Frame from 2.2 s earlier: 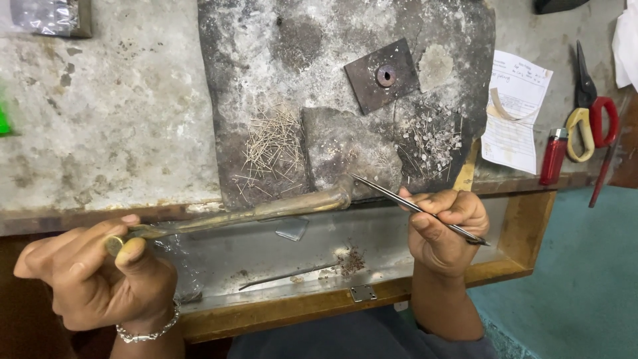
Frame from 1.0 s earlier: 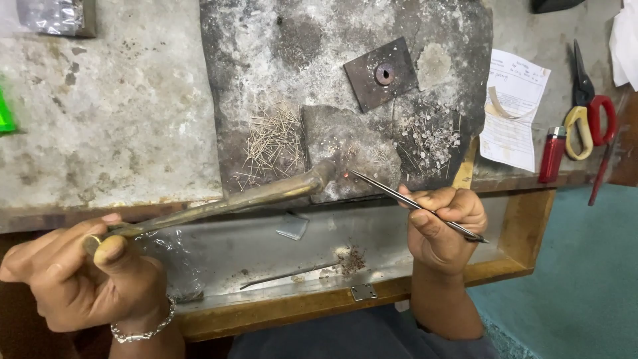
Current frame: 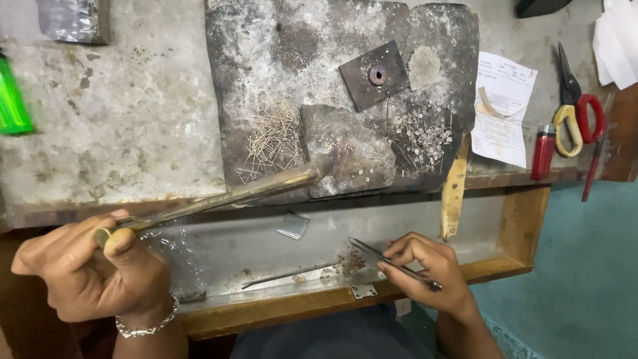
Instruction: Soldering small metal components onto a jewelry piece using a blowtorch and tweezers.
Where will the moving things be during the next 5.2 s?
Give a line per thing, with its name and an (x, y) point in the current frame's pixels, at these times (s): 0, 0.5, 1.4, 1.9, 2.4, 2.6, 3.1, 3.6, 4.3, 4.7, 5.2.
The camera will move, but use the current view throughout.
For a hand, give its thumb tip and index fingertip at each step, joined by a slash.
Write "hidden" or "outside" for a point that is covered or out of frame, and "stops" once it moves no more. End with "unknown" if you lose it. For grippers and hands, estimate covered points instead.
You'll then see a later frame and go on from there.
brass blowtorch: (216, 201) (216, 198) (212, 199) (211, 200) (212, 199) (215, 197) (236, 201) (252, 200) (247, 204) stops
steel tweezers: (396, 264) (425, 219) (423, 221) (417, 204) (415, 206) (424, 204) (430, 199) (427, 200) stops
left hand: (111, 226)/(109, 230) (112, 227)/(110, 230) (107, 226)/(103, 230) (104, 231)/(99, 229) (108, 225)/(104, 229) (111, 225)/(109, 228) (141, 222)/(144, 218) (164, 219)/(153, 213) (160, 223)/(147, 214) stops
right hand: (379, 268)/(395, 271) (407, 224)/(440, 230) (407, 232)/(436, 225) (412, 200)/(432, 211) (402, 213)/(431, 213) (411, 214)/(438, 208) (431, 205)/(448, 200) (428, 209)/(445, 204) stops

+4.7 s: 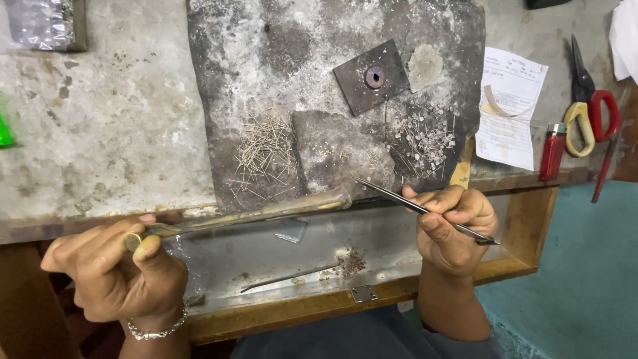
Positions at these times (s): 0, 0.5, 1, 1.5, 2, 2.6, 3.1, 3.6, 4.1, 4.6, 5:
brass blowtorch: (239, 216) (239, 216) (238, 217) (240, 217) (241, 217) (240, 217) (240, 216) (216, 215) (211, 213) (200, 208) (193, 204)
steel tweezers: (428, 211) (427, 212) (428, 212) (428, 212) (429, 211) (428, 210) (428, 210) (429, 211) (430, 210) (426, 279) (411, 275)
left hand: (147, 240)/(137, 231) (146, 239)/(135, 230) (145, 242)/(134, 231) (144, 244)/(134, 232) (145, 243)/(136, 232) (146, 242)/(136, 231) (143, 241)/(135, 230) (121, 248)/(111, 239) (116, 248)/(104, 240) (98, 254)/(91, 243) (96, 255)/(90, 245)
right hand: (428, 220)/(449, 219) (427, 220)/(449, 220) (428, 221)/(449, 219) (430, 221)/(450, 219) (429, 220)/(449, 218) (429, 220)/(449, 218) (430, 220)/(449, 217) (430, 220)/(448, 217) (430, 218)/(450, 217) (411, 283)/(436, 287) (393, 275)/(410, 278)

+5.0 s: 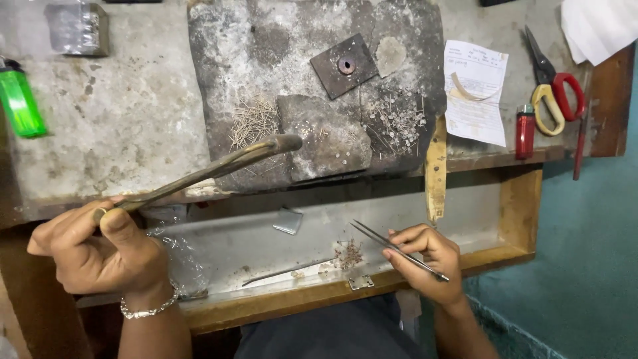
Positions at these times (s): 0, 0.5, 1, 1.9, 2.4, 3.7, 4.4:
brass blowtorch: (194, 178) (135, 153) (49, 150) (77, 162) (82, 187) (232, 228) (229, 243)
steel tweezers: (401, 251) (415, 262) (515, 215) (432, 37) (425, 41) stops
left hand: (111, 211)/(106, 212) (61, 221)/(67, 209) outside outside outside (226, 245)/(211, 237) (238, 246)/(207, 242)
right hand: (385, 254)/(400, 255) (400, 265)/(423, 270) (529, 238)/(531, 218) (443, 60)/(448, 49) (442, 218)/(443, 223) (518, 166)/(497, 180) (520, 138)/(508, 150)

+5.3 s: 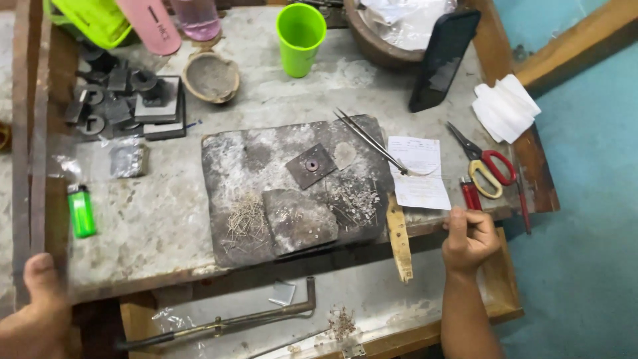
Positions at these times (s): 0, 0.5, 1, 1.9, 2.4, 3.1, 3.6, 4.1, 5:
left hand: (43, 253)/(21, 289) (41, 231)/(3, 227) (70, 229)/(16, 227) (11, 105)/(12, 137) (22, 106)/(15, 126) (84, 120)/outside (101, 133)/(20, 87) (92, 126)/(7, 85) (107, 127)/outside
right hand: (460, 209)/(456, 220) (468, 213)/(465, 221) (547, 87)/(539, 108) (543, 74)/(532, 106) (566, 84)/(531, 105) (576, 95)/(520, 97) (585, 97)/(546, 104) (565, 100)/(523, 103) (556, 99)/(532, 118)

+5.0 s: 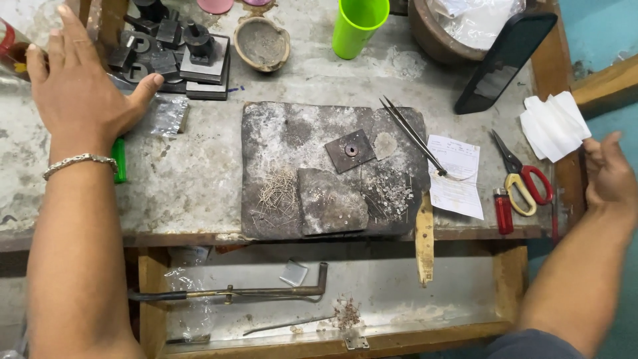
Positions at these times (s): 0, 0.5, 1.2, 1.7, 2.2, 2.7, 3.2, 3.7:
left hand: (161, 74)/(66, 10) (159, 72)/(75, 14) (157, 72)/(79, 19) (162, 75)/(74, 9) (160, 72)/(84, 20) (157, 70)/(88, 19) (153, 68)/(88, 22) (141, 61)/(86, 27)
right hand: (618, 131)/(583, 146) (623, 132)/(576, 134) (621, 134)/(582, 131) (611, 132)/(578, 135) (611, 132)/(582, 139) (595, 132)/(578, 144) (595, 133)/(577, 139) (588, 133)/(578, 139)

